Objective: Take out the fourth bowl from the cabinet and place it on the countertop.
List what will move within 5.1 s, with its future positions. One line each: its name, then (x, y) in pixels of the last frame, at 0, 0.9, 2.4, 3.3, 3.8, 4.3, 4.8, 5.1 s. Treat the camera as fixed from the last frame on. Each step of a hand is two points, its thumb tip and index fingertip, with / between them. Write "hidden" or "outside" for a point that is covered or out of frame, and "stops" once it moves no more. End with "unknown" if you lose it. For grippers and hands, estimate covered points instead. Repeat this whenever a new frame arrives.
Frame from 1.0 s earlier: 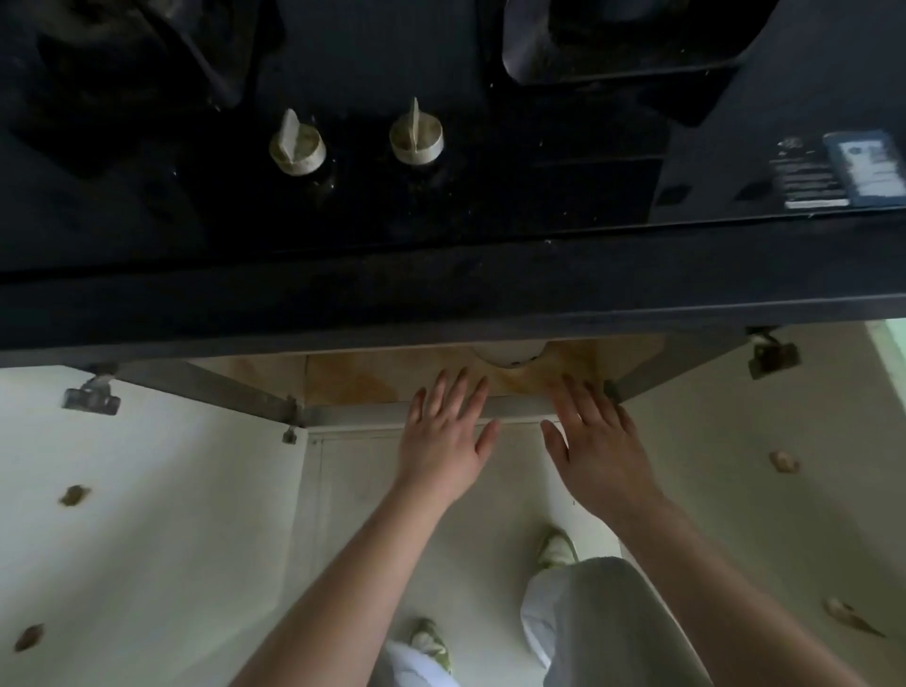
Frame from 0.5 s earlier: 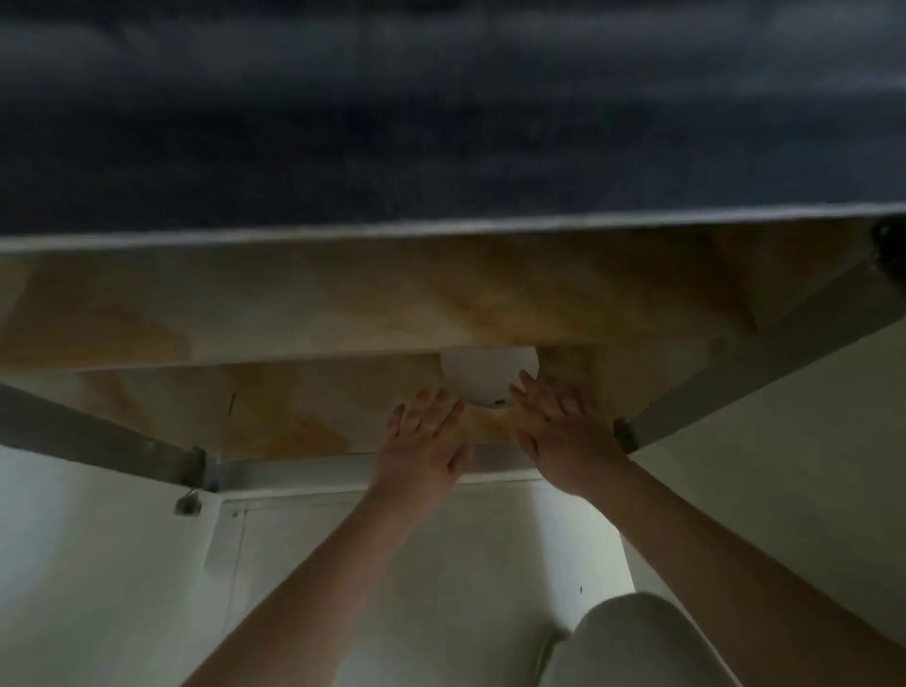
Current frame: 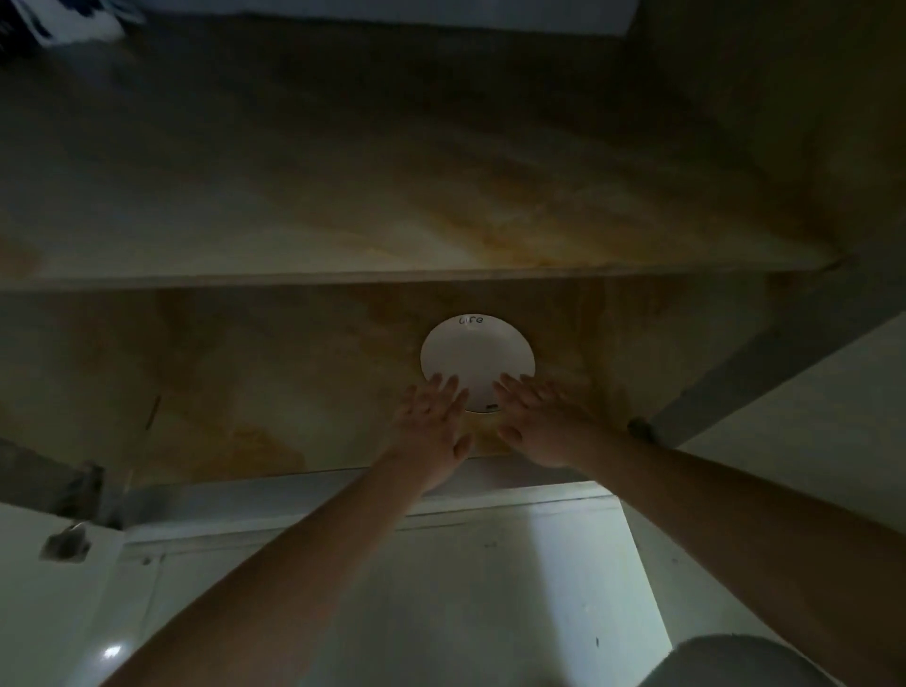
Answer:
white shallow bowl with cartoon print: (477, 363) (477, 363) (434, 424) outside hidden hidden hidden hidden
left hand: (469, 433)/(462, 383) (451, 435)/(455, 411) (349, 385)/(383, 407) outside unknown
right hand: (497, 423)/(493, 380) (485, 457)/(473, 421) (510, 375)/(480, 402) (476, 556)/(439, 600) outside unknown

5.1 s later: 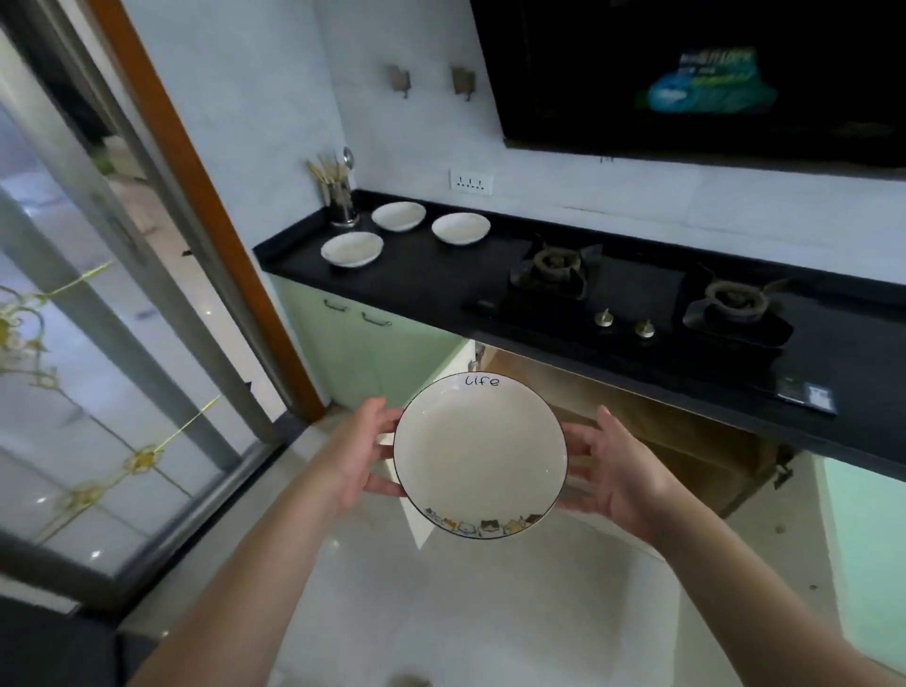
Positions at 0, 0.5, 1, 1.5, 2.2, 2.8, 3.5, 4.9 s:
white shallow bowl with cartoon print: (480, 456) (307, 437) (302, 398) (305, 335) (285, 287) (366, 260) (399, 256) (424, 263)
left hand: (378, 398)/(416, 414) (196, 396)/(241, 410) (209, 361)/(248, 376) (228, 313)/(259, 322) (238, 260)/(260, 272) (334, 232)/(347, 247) (380, 237)/(385, 240) (400, 249)/(403, 249)
right hand: (597, 410)/(548, 433) (413, 379)/(379, 405) (392, 352)/(364, 372) (378, 295)/(356, 313) (342, 263)/(326, 274) (415, 246)/(404, 256) (441, 251)/(438, 267) (465, 261)/(456, 270)

